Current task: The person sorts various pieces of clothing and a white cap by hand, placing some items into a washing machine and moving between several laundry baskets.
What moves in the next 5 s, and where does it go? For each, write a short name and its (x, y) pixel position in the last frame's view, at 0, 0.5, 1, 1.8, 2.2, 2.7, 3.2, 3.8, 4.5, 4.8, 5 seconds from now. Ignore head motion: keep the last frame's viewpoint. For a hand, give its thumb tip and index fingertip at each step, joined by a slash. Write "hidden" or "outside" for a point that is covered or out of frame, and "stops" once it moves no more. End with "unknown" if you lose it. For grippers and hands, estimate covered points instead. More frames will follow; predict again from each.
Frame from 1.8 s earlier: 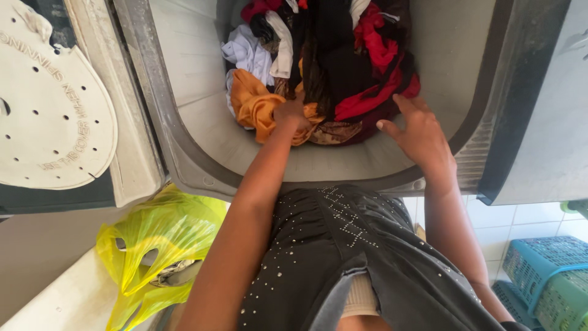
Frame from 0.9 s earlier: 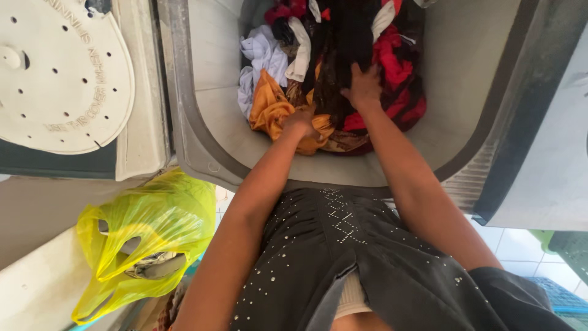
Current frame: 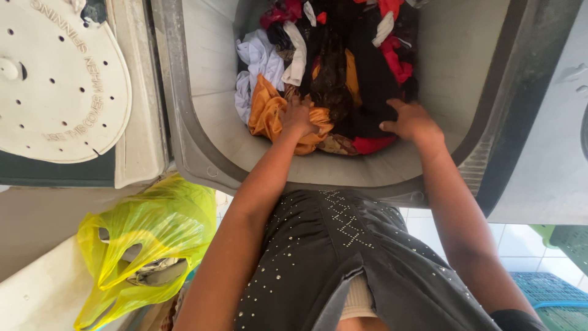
orange garment: (274, 116) (275, 116) (297, 119) (297, 119) (297, 119) (297, 119) (297, 119) (299, 145) (294, 125) stops
black garment: (372, 83) (364, 59) stops
left hand: (319, 133)/(308, 96) (320, 134)/(308, 96) (341, 72)/(336, 55) (371, 75)/(368, 73) (303, 47)/(297, 52) (285, 58)/(281, 65) (308, 91)/(298, 63) (322, 145)/(316, 138) (292, 155)/(278, 145) (289, 160)/(277, 166) (284, 162)/(271, 158)
right hand: (382, 128)/(390, 99) (381, 98)/(394, 89) (473, 55)/(367, 59) (455, 64)/(344, 82) (403, 61)/(337, 82) (360, 91)/(351, 102) (351, 98)/(362, 86) (352, 103)/(363, 89) (353, 108)/(355, 96) (359, 109)/(363, 98) (358, 113)/(363, 102)

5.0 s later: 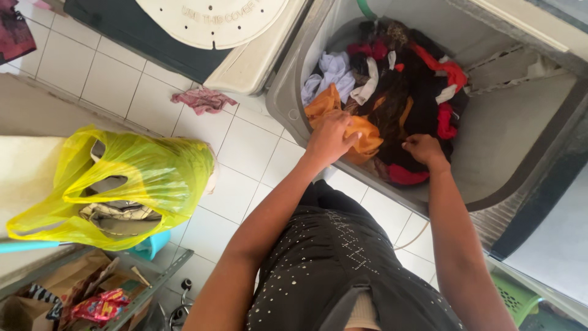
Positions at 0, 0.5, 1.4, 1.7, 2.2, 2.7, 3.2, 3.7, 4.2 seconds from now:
left hand: (357, 136)/(346, 129) (339, 102)/(341, 89) (334, 98)/(335, 79) (333, 98)/(334, 80) (330, 103)/(332, 84) (331, 110)/(332, 98) (336, 117)/(337, 105) (384, 123)/(392, 93) (417, 148)/(421, 147)
right hand: (403, 146)/(409, 141) (392, 114)/(395, 111) (377, 21)/(366, 27) (385, 24)/(381, 38) (381, 87)/(379, 88) (370, 100)/(368, 83) (364, 99)/(380, 89) (473, 144)/(426, 87) (498, 192)/(456, 122)

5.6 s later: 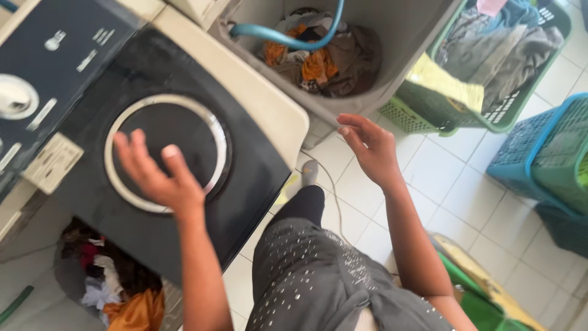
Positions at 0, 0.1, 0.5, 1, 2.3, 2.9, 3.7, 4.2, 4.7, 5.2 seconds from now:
pale lavender-white cap: hidden hidden (318, 19) (318, 19) (318, 19) (318, 19) (318, 19) (318, 19) (318, 19) (333, 20)
left hand: (167, 148)/(137, 131) (214, 105)/(183, 86) (328, 56)/(308, 42) (340, 53)/(323, 49) (334, 49)/(323, 44) (333, 50)/(322, 45) (332, 51)/(322, 47) (333, 51)/(324, 46) (328, 59)/(319, 52) (328, 62)/(320, 57)
right hand: (345, 127)/(342, 115) (359, 104)/(355, 93) (362, 77)/(359, 61) (372, 32)/(367, 23) (374, 10)/(365, 3) (373, 10)/(364, 4) (374, 16)/(364, 8) (370, 29)/(361, 26) (332, 21)/(327, 16) (324, 36)/(323, 28)

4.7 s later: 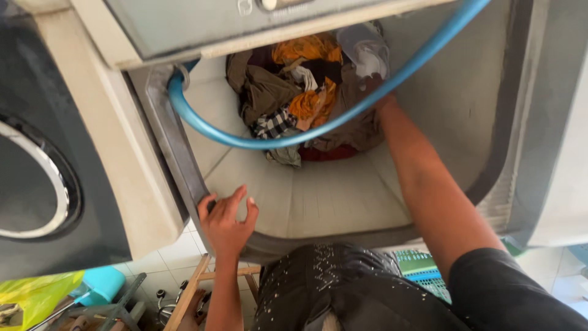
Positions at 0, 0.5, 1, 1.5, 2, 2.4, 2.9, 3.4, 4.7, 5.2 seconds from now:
pale lavender-white cap: (365, 51) (375, 68) (372, 60) (390, 104) (398, 162) (418, 171) (357, 176) (354, 171) (339, 170) (345, 170)
left hand: (247, 198)/(243, 186) (249, 197)/(246, 185) (246, 196)/(243, 185) (248, 200)/(243, 191) (364, 188)/(361, 163) (372, 213)/(373, 186) (299, 188)/(341, 165) (300, 188)/(334, 169) (287, 187)/(319, 164) (297, 191)/(327, 170)
right hand: (358, 87)/(363, 73) (345, 86)/(353, 74) (365, 72)/(378, 68) (408, 94)/(406, 98) (429, 209)/(420, 201) (460, 216)/(450, 210) (366, 260)/(366, 239) (363, 254)/(361, 230) (354, 253)/(363, 237) (355, 237)/(364, 222)

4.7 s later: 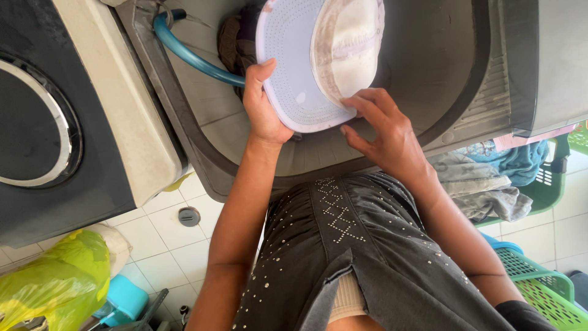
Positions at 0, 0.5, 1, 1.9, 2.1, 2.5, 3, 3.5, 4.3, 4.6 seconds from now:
pale lavender-white cap: (320, 61) (326, 63) (339, 67) (337, 73) (334, 75) (332, 78) (356, 61) (371, 83) (380, 86) (340, 95)
left hand: (264, 62)/(295, 44) (276, 71)/(305, 55) (306, 83)/(331, 68) (309, 84)/(330, 72) (305, 80)/(330, 70) (304, 78)/(329, 70) (357, 122)/(356, 70) (379, 159)/(386, 127) (345, 112)/(346, 91) (291, 95)/(287, 78)
right hand: (343, 130)/(346, 99) (339, 106)/(345, 84) (348, 86)/(358, 67) (342, 91)/(358, 72) (348, 87)/(362, 71) (356, 76)/(358, 68) (374, 75)/(366, 66) (373, 56)/(360, 48) (375, 63)/(362, 59) (357, 98)/(352, 95)

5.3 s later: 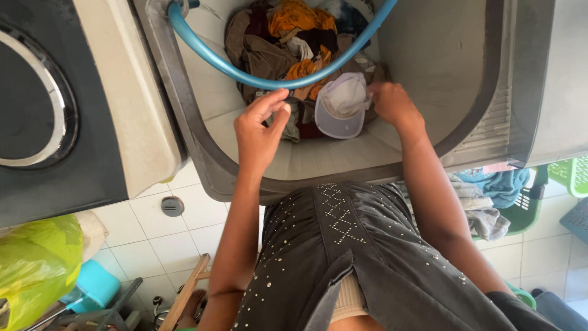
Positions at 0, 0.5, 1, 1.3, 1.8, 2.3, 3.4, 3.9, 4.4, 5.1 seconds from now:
left hand: (288, 106)/(285, 90) (293, 127)/(288, 113) (291, 148)/(283, 134) (306, 157)/(296, 140) (346, 180)/(335, 162) (350, 219)/(344, 177) (360, 254)/(348, 243) (454, 296)/(446, 285) (538, 242)/(529, 235) outside
right hand: (372, 93)/(370, 90) (348, 100)/(360, 102) (350, 116)/(354, 91) (347, 107)/(352, 89) (381, 158)/(387, 138) (407, 249)/(419, 239) (398, 327)/(403, 325) (482, 316)/(486, 309) outside outside

